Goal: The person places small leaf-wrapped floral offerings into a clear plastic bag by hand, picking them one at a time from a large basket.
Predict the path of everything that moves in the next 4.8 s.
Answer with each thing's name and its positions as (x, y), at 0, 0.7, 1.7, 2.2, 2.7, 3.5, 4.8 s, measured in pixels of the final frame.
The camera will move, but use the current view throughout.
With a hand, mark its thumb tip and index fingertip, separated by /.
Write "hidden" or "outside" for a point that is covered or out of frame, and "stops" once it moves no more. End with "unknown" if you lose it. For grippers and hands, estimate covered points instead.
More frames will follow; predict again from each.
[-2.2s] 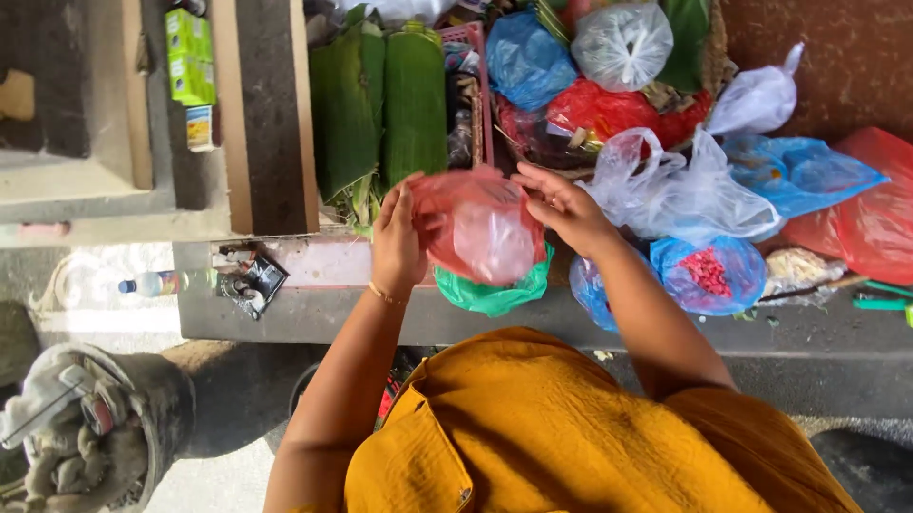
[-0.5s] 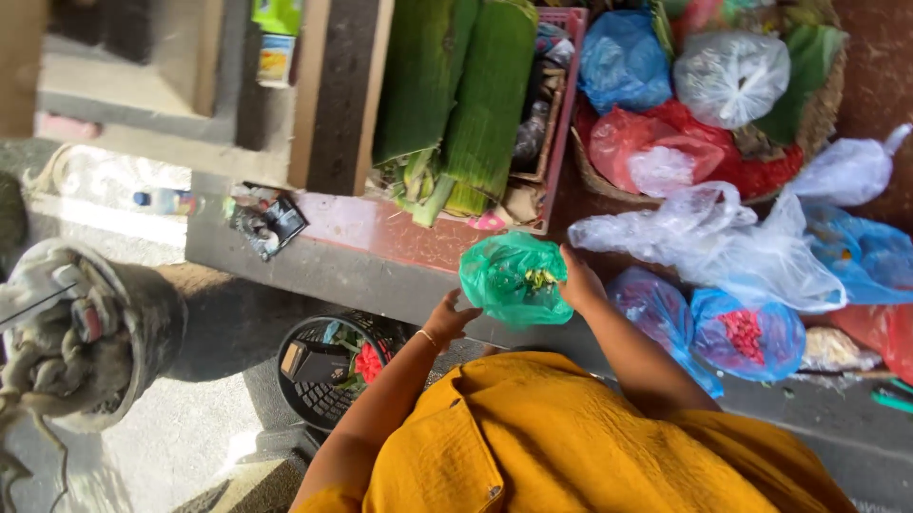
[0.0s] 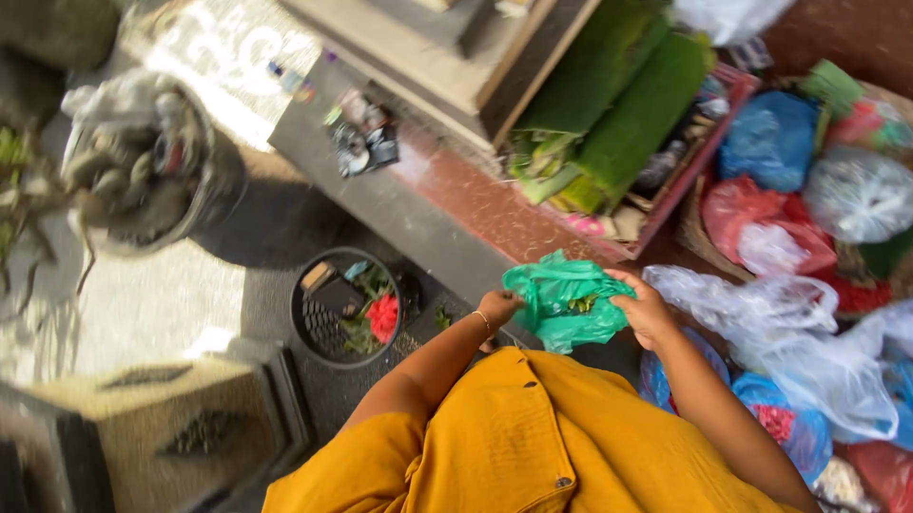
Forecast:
green plastic bag with scraps: (568, 302) (353, 323) (355, 307) stops
clear plastic bag: (728, 302) (728, 302) (728, 302) (728, 302) (699, 152) (750, 173) (586, 205)
left hand: (529, 304)/(523, 305) (322, 361)/(329, 353) unknown
right hand: (607, 301)/(600, 274) (362, 306)/(356, 281) (585, 311)/(583, 299) (814, 198)/(805, 187) (789, 165)/(793, 147) (898, 186)/(892, 161) (668, 213)/(649, 209)

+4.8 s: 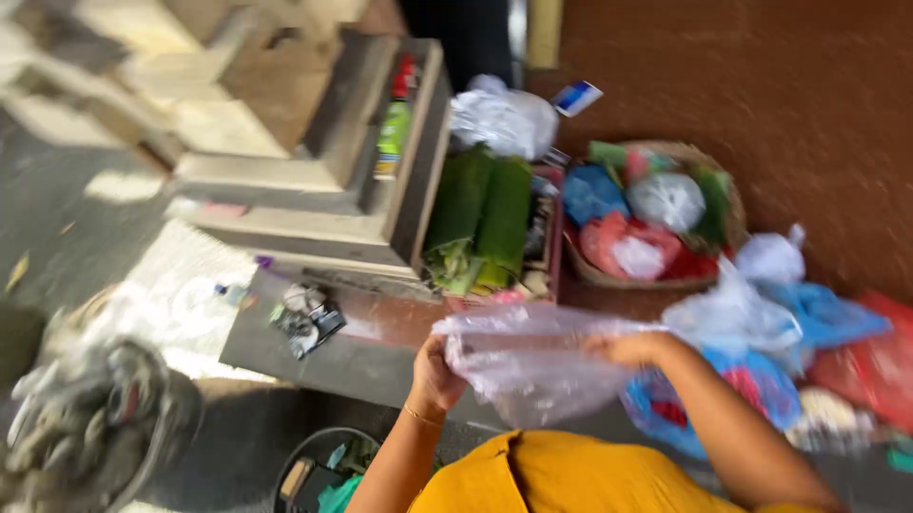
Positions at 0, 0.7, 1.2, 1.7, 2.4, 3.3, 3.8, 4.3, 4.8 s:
clear plastic bag: (539, 363) (498, 430) (421, 431) (425, 439) (396, 489) outside outside outside hidden
left hand: (445, 335)/(463, 329) (405, 471)/(418, 454) unknown
right hand: (595, 359)/(581, 359) (533, 416)/(517, 406) (445, 400)/(431, 397) (429, 367)/(416, 339) (368, 448)/(341, 427) outside outside outside outside

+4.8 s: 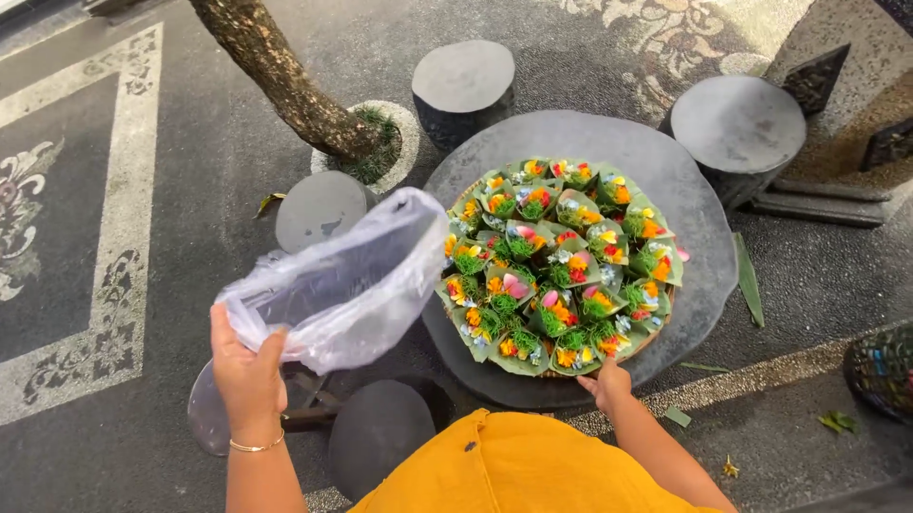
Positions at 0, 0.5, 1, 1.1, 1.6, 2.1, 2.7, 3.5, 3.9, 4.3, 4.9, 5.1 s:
clear plastic bag: (340, 288) (368, 228) (391, 224) (408, 215) (443, 199) (437, 193) (445, 182) (448, 169) (449, 171) (452, 172) stops
large round basket of offerings: (559, 266) (583, 229) (616, 226) (623, 223) (582, 193) stops
leaf offering with two pink petals: (506, 289) (506, 289) (506, 289) (506, 289) (506, 289) (506, 289) (506, 289) (575, 283) (572, 290) (615, 233) (607, 230) (623, 243)
left hand: (284, 333)/(230, 297) (310, 254)/(269, 213) (329, 222)/(309, 172) (341, 207)/(333, 154) (394, 179)/(411, 137) (372, 196)/(393, 154) (392, 177)/(410, 134) (400, 153)/(426, 115) (400, 158)/(423, 118) (404, 164)/(423, 122) stops
right hand: (610, 352)/(600, 358) (646, 307)/(637, 317) (674, 319)/(665, 328) (682, 322)/(673, 331) (586, 246)/(594, 247) (452, 190)/(473, 176) (566, 292)/(565, 287) (577, 305)/(584, 304) (576, 308)/(587, 315) (614, 253)/(621, 254) (607, 248)/(619, 250) (628, 267)/(639, 256)

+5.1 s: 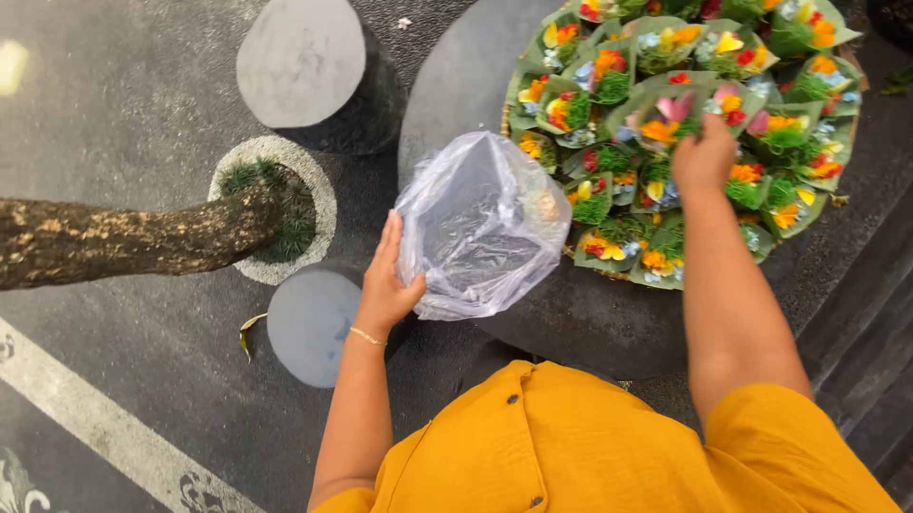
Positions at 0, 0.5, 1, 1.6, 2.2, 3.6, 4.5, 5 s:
leaf offering with two pink petals: (668, 118) (488, 239) (486, 223) (482, 201) stops
leaf offering with orange and yellow flowers: (659, 256) (659, 256) (659, 256) (659, 256) (662, 260) (468, 259) hidden hidden
left hand: (419, 273)/(395, 214) (422, 272)/(403, 210) (413, 277)/(395, 215) (416, 262)/(395, 201) (418, 263)/(393, 200) (416, 273)/(392, 214) (429, 277)/(421, 220) (439, 311)/(453, 278)
right hand: (696, 138)/(698, 118) (493, 212)/(477, 207) (476, 214)/(478, 207) (499, 252)/(476, 239) (679, 243)/(663, 230) (470, 245)/(449, 236) (443, 270)/(440, 265) (439, 253)/(440, 246)

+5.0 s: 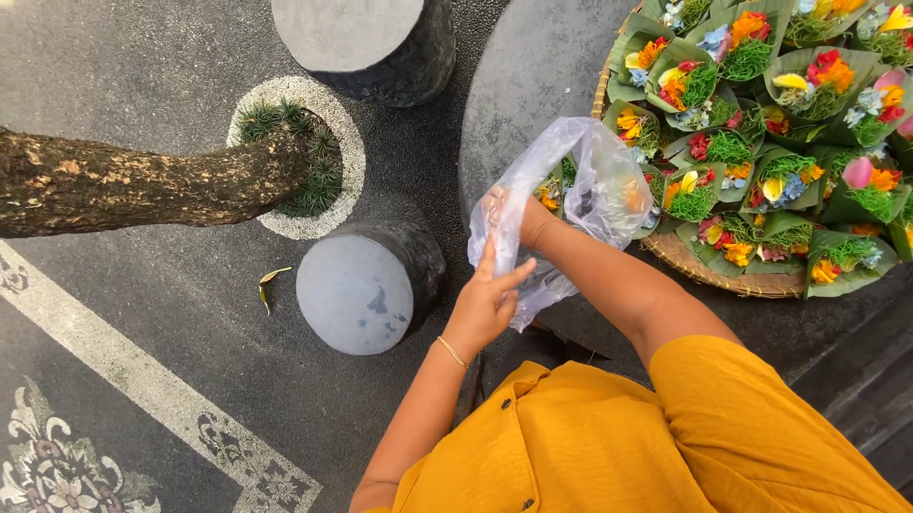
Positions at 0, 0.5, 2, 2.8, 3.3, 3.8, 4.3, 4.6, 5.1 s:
clear plastic bag: (559, 214) (564, 205) (566, 201) (566, 195) (590, 196) (582, 198) (591, 201) stops
leaf offering with orange and blue flowers: (845, 264) (845, 264) (830, 249) (817, 238) (752, 243) (562, 209) (571, 224) (559, 225) (561, 242)
left hand: (510, 295)/(531, 261) (500, 262)/(496, 213) (501, 247)/(490, 197) (518, 242)/(492, 191) (530, 256)/(504, 193) (520, 261)/(492, 195) (533, 268)/(519, 198) (543, 266)/(531, 197) (526, 262)/(511, 196)
right hand: (493, 227)/(495, 219) (512, 225)/(497, 214) (837, 223)/(814, 211) (836, 223)/(815, 201) (746, 220)/(720, 211) (562, 252)/(565, 246) (578, 266)/(576, 265) (563, 263)/(561, 262) (553, 235)/(544, 234)

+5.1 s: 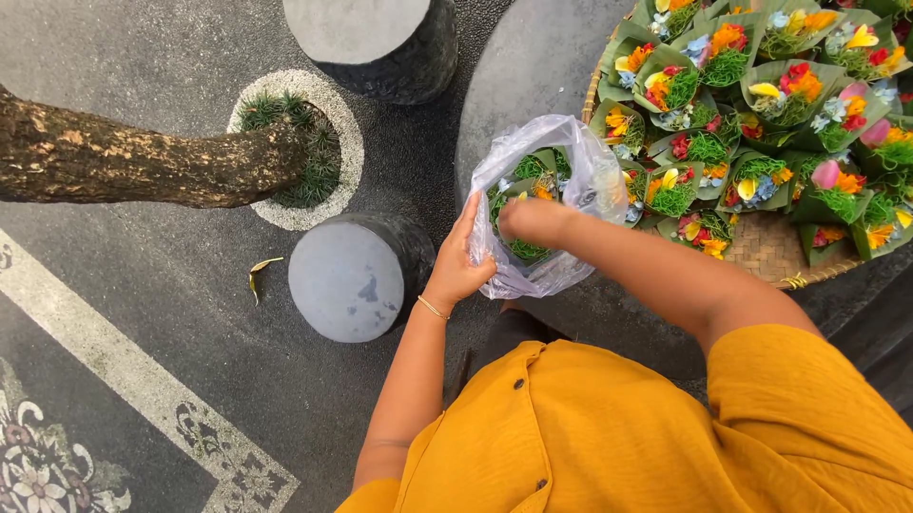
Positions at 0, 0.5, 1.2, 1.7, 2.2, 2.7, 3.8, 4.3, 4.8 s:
leaf offering with one pink petal: (837, 187) (837, 187) (837, 187) (826, 181) (834, 149) (820, 204) (834, 212) stops
left hand: (487, 257)/(475, 192) (493, 259)/(486, 194) (486, 243)/(473, 177) (486, 242)/(468, 179) (483, 239)/(465, 176) (482, 236)/(462, 173) (480, 242)/(467, 178) stops
right hand: (521, 235)/(512, 234) (504, 195)/(500, 185) (768, 195)/(766, 187) (805, 209)/(816, 200) (815, 181)/(823, 177) (780, 214)/(791, 216) (737, 133)/(758, 143) (737, 133)/(756, 146) (743, 133)/(753, 150)

